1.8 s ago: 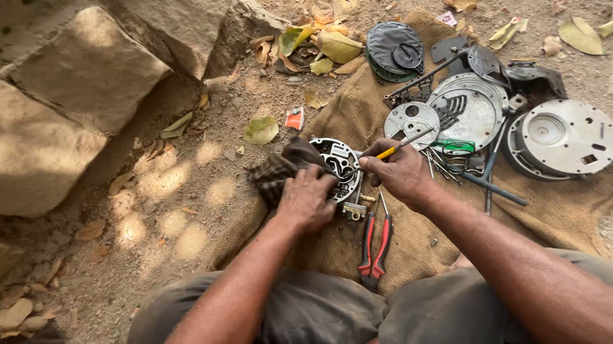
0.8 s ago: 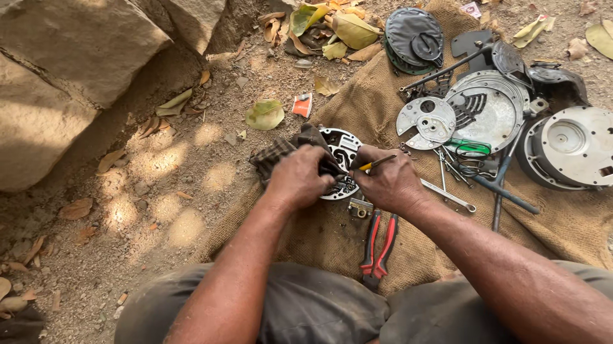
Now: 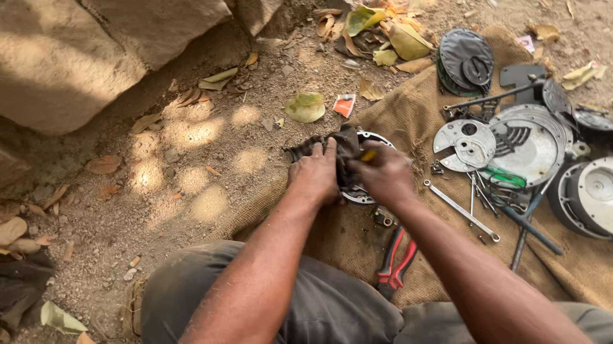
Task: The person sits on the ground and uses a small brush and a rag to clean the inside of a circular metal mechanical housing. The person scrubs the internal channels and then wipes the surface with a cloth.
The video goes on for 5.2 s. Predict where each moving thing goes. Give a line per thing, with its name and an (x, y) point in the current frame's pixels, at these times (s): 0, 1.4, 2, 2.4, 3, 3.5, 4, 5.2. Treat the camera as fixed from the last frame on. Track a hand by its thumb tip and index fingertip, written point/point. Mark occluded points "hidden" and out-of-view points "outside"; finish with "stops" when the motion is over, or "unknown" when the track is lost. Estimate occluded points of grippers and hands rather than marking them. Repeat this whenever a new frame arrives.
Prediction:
left hand: (342, 201)/(327, 137) (352, 200)/(332, 133) (340, 175)/(335, 132) (347, 205)/(326, 136) (351, 204)/(331, 137) (349, 206)/(327, 136) (350, 202)/(329, 133) (343, 177)/(335, 135)
right hand: (353, 162)/(361, 149) (358, 160)/(368, 155) (345, 166)/(353, 161) (362, 163)/(373, 156) (352, 165)/(361, 157) (359, 165)/(375, 157) (364, 162)/(383, 152) (348, 171)/(357, 167)

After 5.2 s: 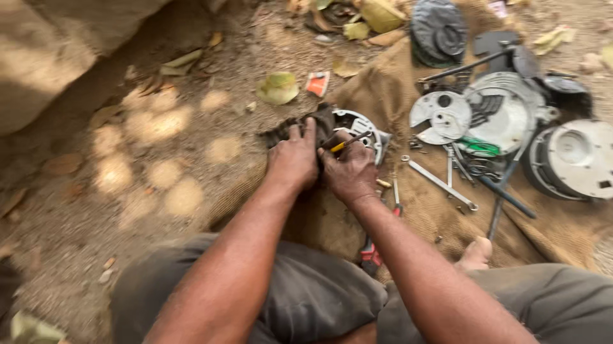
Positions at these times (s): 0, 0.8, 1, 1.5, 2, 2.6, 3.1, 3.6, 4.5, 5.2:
thin yellow-handled metal tool: (341, 145) (546, 137) (572, 119) (526, 124) (430, 144) (362, 142) (344, 163) (362, 164) stops
dark striped rag: (308, 129) (268, 113) (241, 127) (291, 179) (310, 189) (300, 195) (300, 190) (304, 189) stops
left hand: (316, 158)/(305, 115) (243, 116)/(248, 100) (250, 122)/(251, 116) (307, 157)/(294, 168) (330, 165)/(319, 143) (326, 171)/(314, 150) (306, 148)/(291, 125) (293, 153)/(287, 140) (321, 157)/(299, 141) (318, 159)/(297, 137)
right hand: (321, 151)/(329, 146) (489, 133)/(492, 130) (520, 110)/(527, 108) (479, 126)/(483, 126) (399, 154)/(408, 152) (337, 148)/(342, 144) (331, 165)/(331, 160) (339, 166)/(347, 167) (340, 166)/(345, 160) (340, 166)/(350, 166)

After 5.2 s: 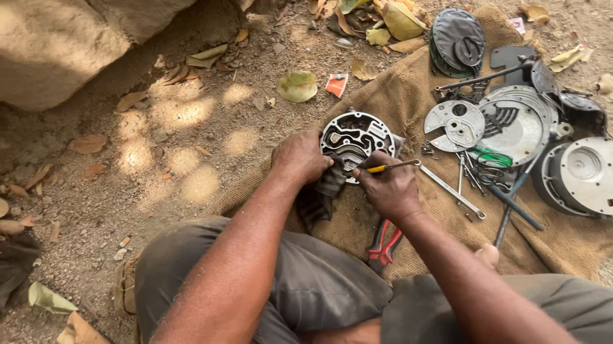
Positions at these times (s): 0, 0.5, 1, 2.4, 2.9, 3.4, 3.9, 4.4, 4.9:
thin yellow-handled metal tool: (380, 168) (364, 179) (371, 163) (389, 151) (359, 154) (379, 158) (383, 156) (373, 176) (394, 177)
dark striped rag: (322, 191) (321, 193) (325, 197) (326, 195) (329, 191) (334, 187) (342, 177) (335, 185) (340, 182)
left hand: (335, 163)/(317, 140) (335, 156)/(318, 134) (342, 188)/(330, 129) (339, 192)/(328, 131) (337, 193)/(328, 132) (338, 191)/(329, 131) (338, 191)/(329, 133) (336, 193)/(326, 133) (341, 194)/(332, 132)
right hand: (357, 172)/(366, 173) (346, 176)/(352, 173) (351, 169)/(356, 167) (359, 158)/(362, 159) (355, 158)/(365, 166) (361, 166)/(365, 164) (366, 168)/(373, 164) (362, 177)/(361, 177) (369, 175)/(372, 180)

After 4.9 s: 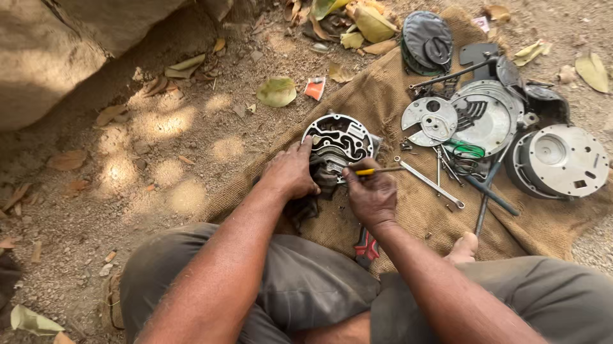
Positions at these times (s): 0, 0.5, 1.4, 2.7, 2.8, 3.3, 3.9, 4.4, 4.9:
thin yellow-handled metal tool: (369, 171) (375, 172) (371, 176) (361, 155) (382, 142) (438, 115) (394, 151) (365, 164) (372, 158)
dark striped rag: (319, 181) (322, 179) (323, 169) (307, 147) (314, 138) (294, 120) (319, 157) (321, 157) (325, 155)
left hand: (320, 192)/(307, 133) (325, 193)/(295, 147) (307, 164)/(303, 141) (299, 136)/(304, 133) (302, 130)/(307, 122) (300, 104)/(299, 96) (321, 155)/(308, 148) (318, 158)/(307, 150) (325, 160)/(314, 131)
right hand: (346, 171)/(349, 176) (356, 172)/(366, 172) (357, 169)/(360, 171) (364, 146)/(356, 157) (383, 138)/(371, 151) (444, 110)/(430, 113) (374, 153)/(371, 156) (347, 161)/(348, 163) (359, 156)/(359, 155)

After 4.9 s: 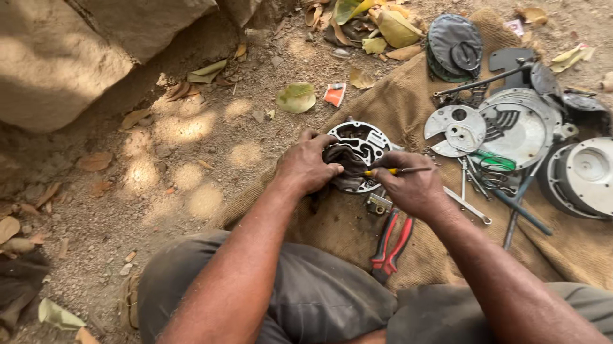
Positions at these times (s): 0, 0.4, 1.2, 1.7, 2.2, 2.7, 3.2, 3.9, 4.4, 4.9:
thin yellow-handled metal tool: (393, 171) (394, 174) (404, 166) (398, 164) (393, 171) (391, 175) (387, 179) (385, 184) (399, 172) (400, 171)
dark striped rag: (343, 166) (342, 171) (343, 172) (349, 167) (348, 168) (344, 170) (343, 173) (337, 178) (347, 178) (346, 179)
left hand: (343, 172)/(332, 140) (325, 163)/(334, 156) (326, 172)/(338, 165) (335, 175)/(335, 159) (340, 184)/(338, 163) (336, 186)/(338, 164) (335, 186)/(338, 166) (329, 161)/(318, 132) (340, 167)/(339, 157) (338, 169)/(335, 158)
right hand: (379, 169)/(379, 167) (380, 171)/(379, 173) (386, 168)/(383, 166) (376, 168)/(373, 164) (379, 173)/(374, 175) (375, 172)/(372, 171) (370, 180)/(366, 177) (364, 182)/(364, 175) (382, 178)/(378, 173) (383, 176)/(381, 173)

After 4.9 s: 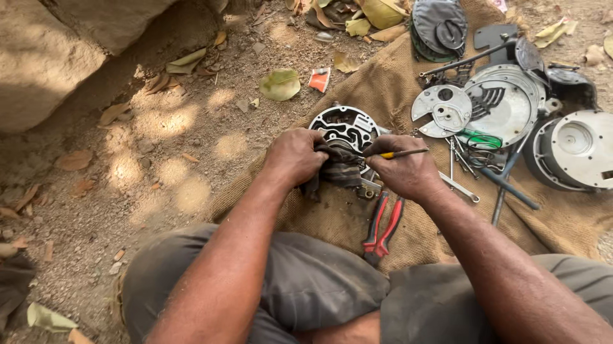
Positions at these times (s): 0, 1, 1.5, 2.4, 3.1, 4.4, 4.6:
thin yellow-handled metal tool: (390, 155) (384, 151) (393, 146) (376, 153) (378, 156) (387, 150) (383, 149)
dark striped rag: (336, 165) (335, 161) (336, 160) (323, 146) (331, 153) (334, 154) (336, 158)
left hand: (327, 155)/(324, 144) (316, 143)/(318, 137) (324, 153)/(322, 143) (309, 124)/(308, 121) (318, 132)/(313, 128) (316, 133)/(314, 131) (325, 148)/(318, 138)
right hand: (373, 160)/(371, 157) (361, 158)/(357, 155) (374, 158)/(371, 156) (353, 157)/(355, 153) (353, 158)/(354, 154) (359, 155)/(363, 156) (359, 155)/(364, 153)

